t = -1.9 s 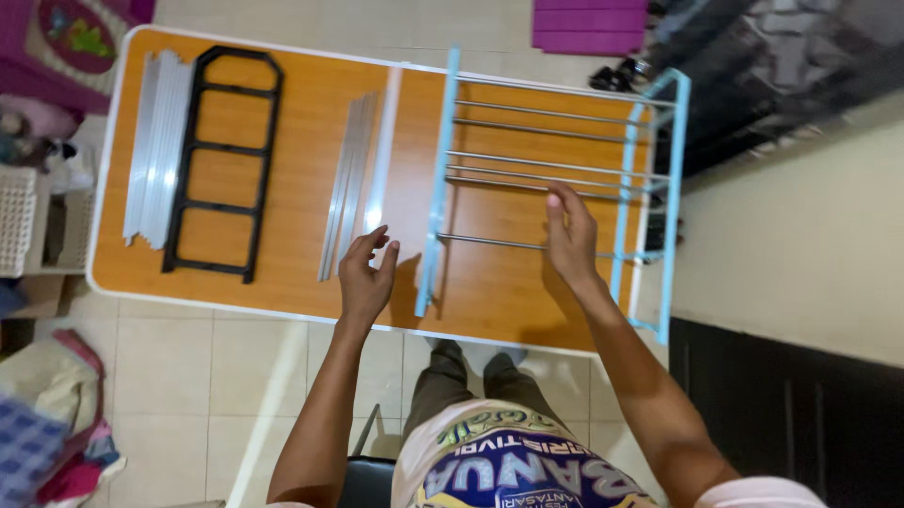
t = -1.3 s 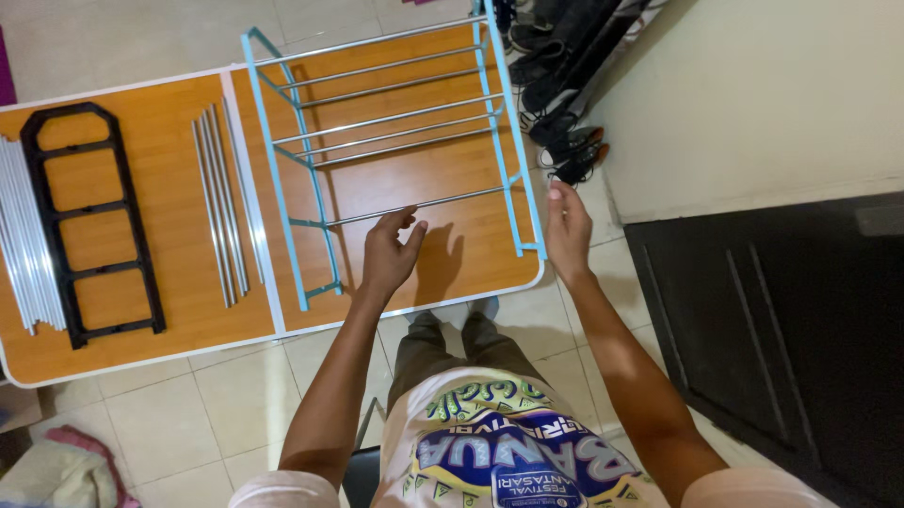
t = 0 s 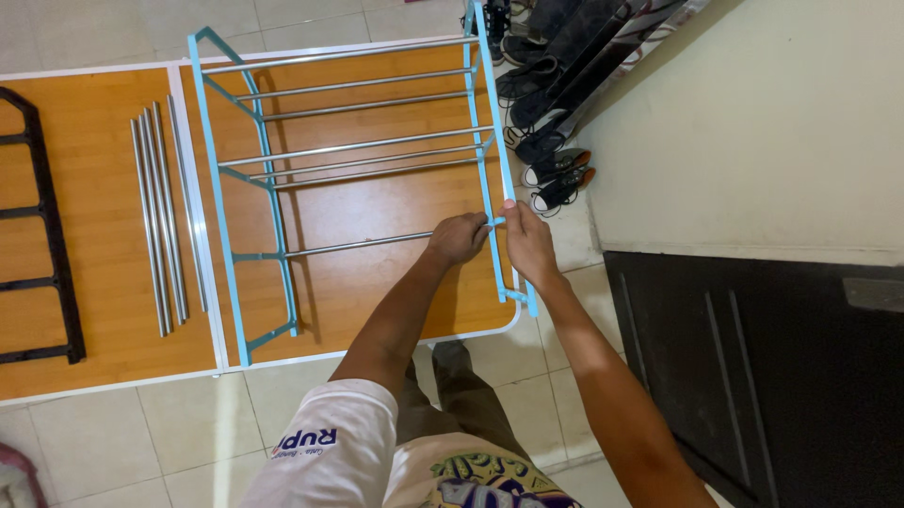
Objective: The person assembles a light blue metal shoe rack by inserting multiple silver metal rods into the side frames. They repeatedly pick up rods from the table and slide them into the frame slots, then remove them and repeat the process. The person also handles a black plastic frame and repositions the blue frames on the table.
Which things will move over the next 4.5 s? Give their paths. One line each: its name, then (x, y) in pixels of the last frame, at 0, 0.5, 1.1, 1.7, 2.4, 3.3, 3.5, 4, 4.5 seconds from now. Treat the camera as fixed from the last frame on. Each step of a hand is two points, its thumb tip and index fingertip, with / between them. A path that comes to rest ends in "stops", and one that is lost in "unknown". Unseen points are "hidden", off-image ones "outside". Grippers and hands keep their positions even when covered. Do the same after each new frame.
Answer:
silver metal rod: (388, 240) (390, 234) (373, 236) (356, 237) (356, 234) (368, 228) (365, 228) (352, 227) (368, 217)
light blue rack side frame: (246, 183) (246, 183) (246, 183) (246, 183) (214, 178) (195, 165) (191, 166) (207, 170) (197, 176)
light blue rack side frame: (493, 155) (496, 152) (479, 153) (451, 145) stops
left hand: (490, 229)/(483, 230) (492, 230)/(484, 227) (411, 234)/(401, 217) (250, 248)/(229, 230) (206, 239)/(223, 235) (194, 234)/(220, 232) (189, 232)/(215, 230) (203, 241)/(218, 238) (215, 240)/(188, 222)
right hand: (509, 201)/(501, 215) (511, 203)/(503, 216) (511, 216)/(518, 204) (423, 213)/(427, 203) (296, 224)/(304, 210) (261, 239)/(273, 239) (261, 241)/(269, 239) (275, 234)/(286, 234) (379, 221)/(385, 220)

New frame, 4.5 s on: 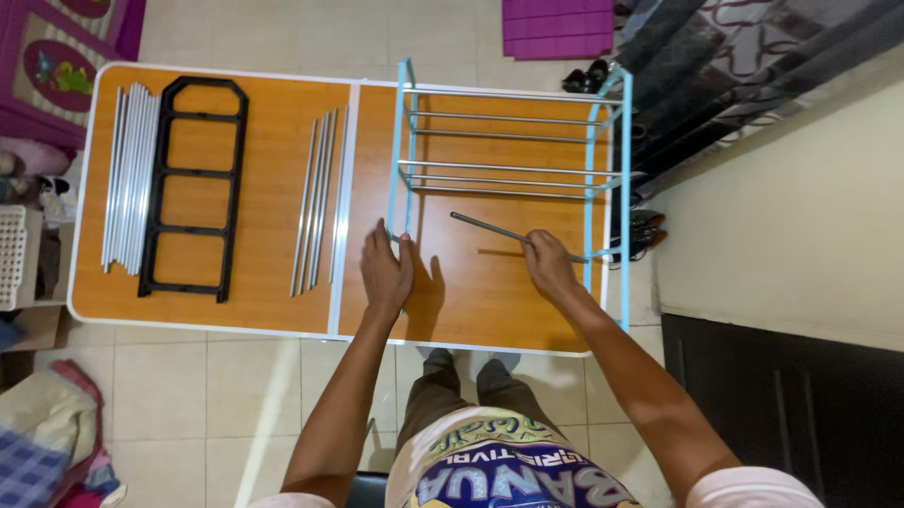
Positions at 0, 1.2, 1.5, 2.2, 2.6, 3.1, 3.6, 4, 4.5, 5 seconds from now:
silver metal rod: (516, 237) (484, 210) (433, 209) (299, 212) (300, 224) (305, 227) (301, 216) stops
light blue rack side frame: (609, 192) (609, 192) (609, 192) (609, 192) (609, 192) (609, 192) (609, 192) (609, 192) (627, 201) (612, 213)
left hand: (405, 233)/(381, 216) (422, 202)/(386, 200) (380, 217)/(351, 224) (265, 270)/(265, 272) (284, 284)/(285, 280) (296, 284)/(292, 278) (299, 272)/(289, 264) (369, 255)/(361, 240) (489, 227)/(481, 209) (558, 209)/(550, 189)
right hand: (524, 242)/(527, 243) (528, 222)/(546, 223) (494, 209)/(519, 206) (331, 167)/(335, 152) (316, 184)/(316, 169) (307, 183)/(306, 168) (329, 177)/(332, 150) (528, 216)/(538, 199) (641, 219)/(648, 208) (629, 183)/(611, 197)

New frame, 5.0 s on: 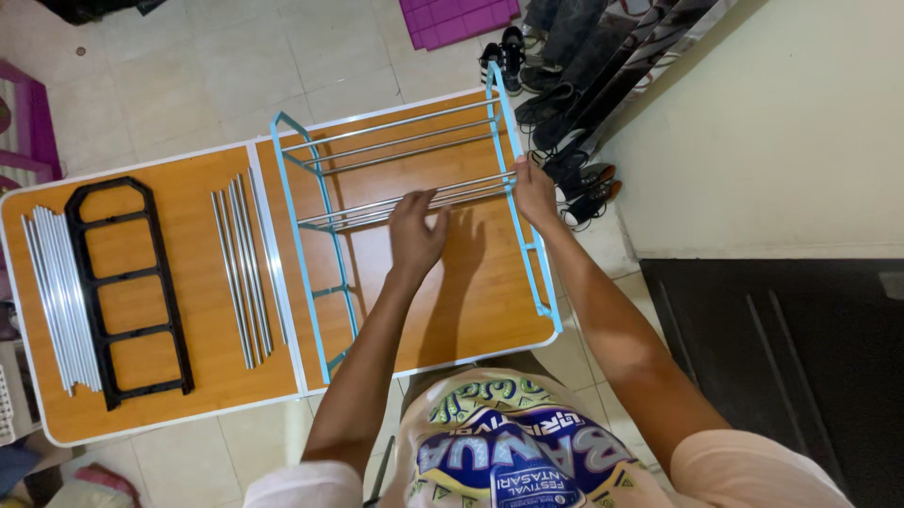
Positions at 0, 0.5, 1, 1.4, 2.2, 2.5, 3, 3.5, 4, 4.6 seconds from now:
light blue rack side frame: (314, 233) (314, 233) (314, 233) (314, 233) (300, 235) (307, 234) (306, 228) (303, 227) (299, 232) (292, 244)
light blue rack side frame: (517, 190) (514, 189) (515, 191) (518, 192) (498, 192) stops
left hand: (446, 210)/(434, 191) (513, 174)/(506, 178) (516, 177)/(499, 182) (514, 180)/(508, 170) (302, 221)/(276, 211) (297, 242)/(287, 226) (296, 239)/(290, 220) (295, 240)/(290, 222) (291, 239)/(278, 224) (293, 228)/(292, 214)
right hand: (521, 158)/(513, 175) (523, 159)/(513, 174) (524, 160)/(516, 178) (532, 155)/(522, 168) (531, 169)/(523, 166) (394, 192)/(399, 181) (299, 221)/(302, 215) (295, 224)/(299, 220) (315, 218)/(315, 216) (328, 215)/(336, 212)

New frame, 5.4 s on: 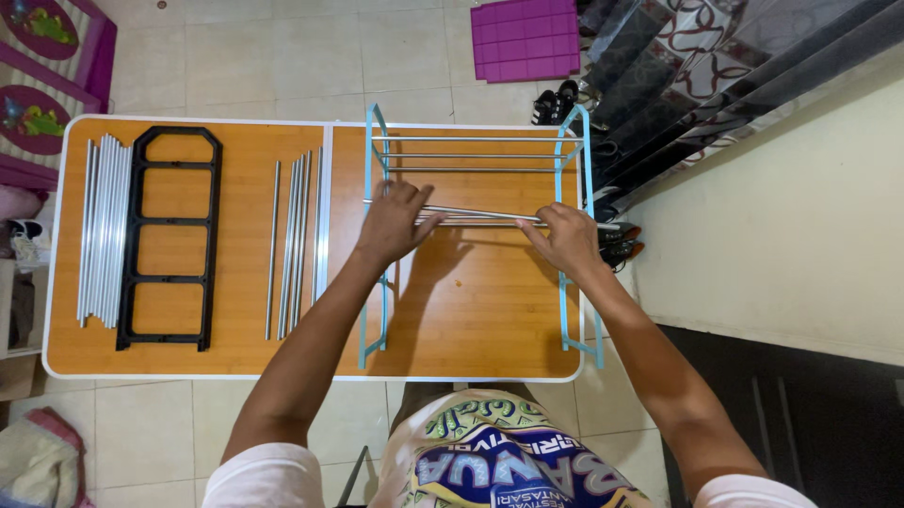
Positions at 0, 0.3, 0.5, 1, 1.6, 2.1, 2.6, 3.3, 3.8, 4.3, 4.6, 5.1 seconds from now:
silver metal rod: (490, 214) (478, 213) (444, 202) (303, 225) (264, 247) (274, 251) (266, 253) stops
left hand: (442, 216)/(427, 187) (437, 219)/(411, 222) (405, 215)/(381, 220) (267, 269)/(263, 272) (254, 321)/(250, 310) (266, 321)/(263, 311) (262, 310)/(256, 302) (351, 251)/(342, 234) (486, 247)/(480, 228) (550, 233)/(544, 219) (570, 225)/(567, 223) (573, 229)/(562, 229)
right hand: (518, 222)/(539, 222) (510, 219)/(530, 218) (486, 201)/(500, 196) (327, 199)/(338, 185) (266, 234)/(269, 222) (276, 240)/(275, 229) (251, 228)/(252, 212) (477, 212)/(485, 196) (602, 228)/(610, 219) (594, 199)/(584, 212) (594, 201)/(581, 211) (596, 203)/(583, 218)

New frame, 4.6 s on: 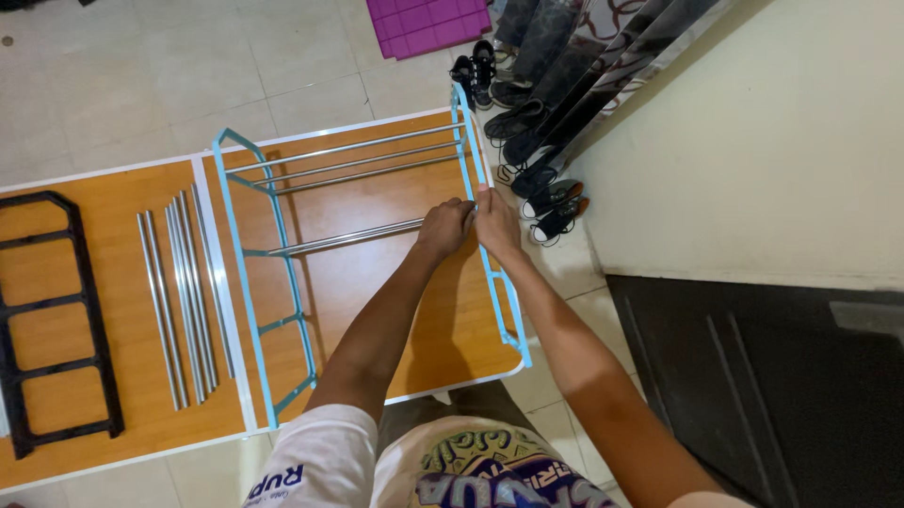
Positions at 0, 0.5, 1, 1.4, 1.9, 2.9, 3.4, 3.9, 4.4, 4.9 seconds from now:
silver metal rod: (373, 231) (377, 233) (375, 235) (385, 232) (385, 232) (397, 232) (393, 232) (386, 232) (369, 225) (360, 221)
light blue rack side frame: (264, 260) (264, 260) (264, 260) (264, 260) (243, 275) (244, 265) (239, 266) (239, 269) (240, 270) (241, 303)
light blue rack side frame: (483, 219) (486, 221) (488, 223) (477, 227) (456, 233) stops
left hand: (473, 214)/(471, 211) (477, 218)/(468, 219) (479, 221)/(467, 201) (380, 231)/(366, 216) (231, 278)/(209, 267) (225, 279)/(237, 269) (222, 280)/(233, 270) (222, 282)/(233, 270) (228, 279)/(236, 270) (241, 263)/(214, 235)
right hand: (485, 187)/(480, 197) (486, 189)/(482, 205) (490, 194)/(488, 204) (494, 212)/(498, 202) (409, 238)/(418, 222) (251, 266)/(260, 265) (248, 269)/(260, 269) (245, 271)/(263, 266) (303, 244)/(320, 242) (334, 234)/(349, 234)

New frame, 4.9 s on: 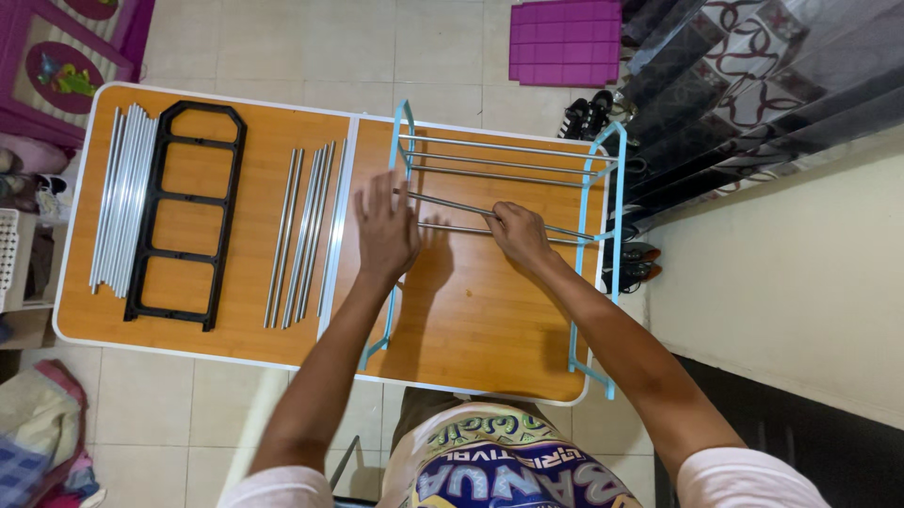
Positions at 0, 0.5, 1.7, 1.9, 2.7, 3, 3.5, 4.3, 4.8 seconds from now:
silver metal rod: (492, 213) (491, 211) (305, 226) (289, 239) (282, 250) stops
light blue rack side frame: (599, 246) (599, 246) (599, 246) (599, 246) (599, 246) (599, 246) (599, 246) (599, 246) (612, 267)
left hand: (413, 211)/(402, 180) (436, 203)/(407, 204) (257, 273)/(243, 293) (247, 291)/(241, 304) (256, 320)/(258, 317) (260, 320)/(260, 315) (267, 303)/(258, 295) (460, 272)/(456, 259) (548, 283)/(547, 270)
right hand: (487, 216)/(498, 220) (492, 219)/(510, 217) (337, 186)/(352, 168) (310, 195)/(322, 175) (290, 218)/(291, 203) (288, 219)/(289, 202) (286, 189)/(291, 165) (611, 285)/(619, 270) (624, 247)/(620, 243)

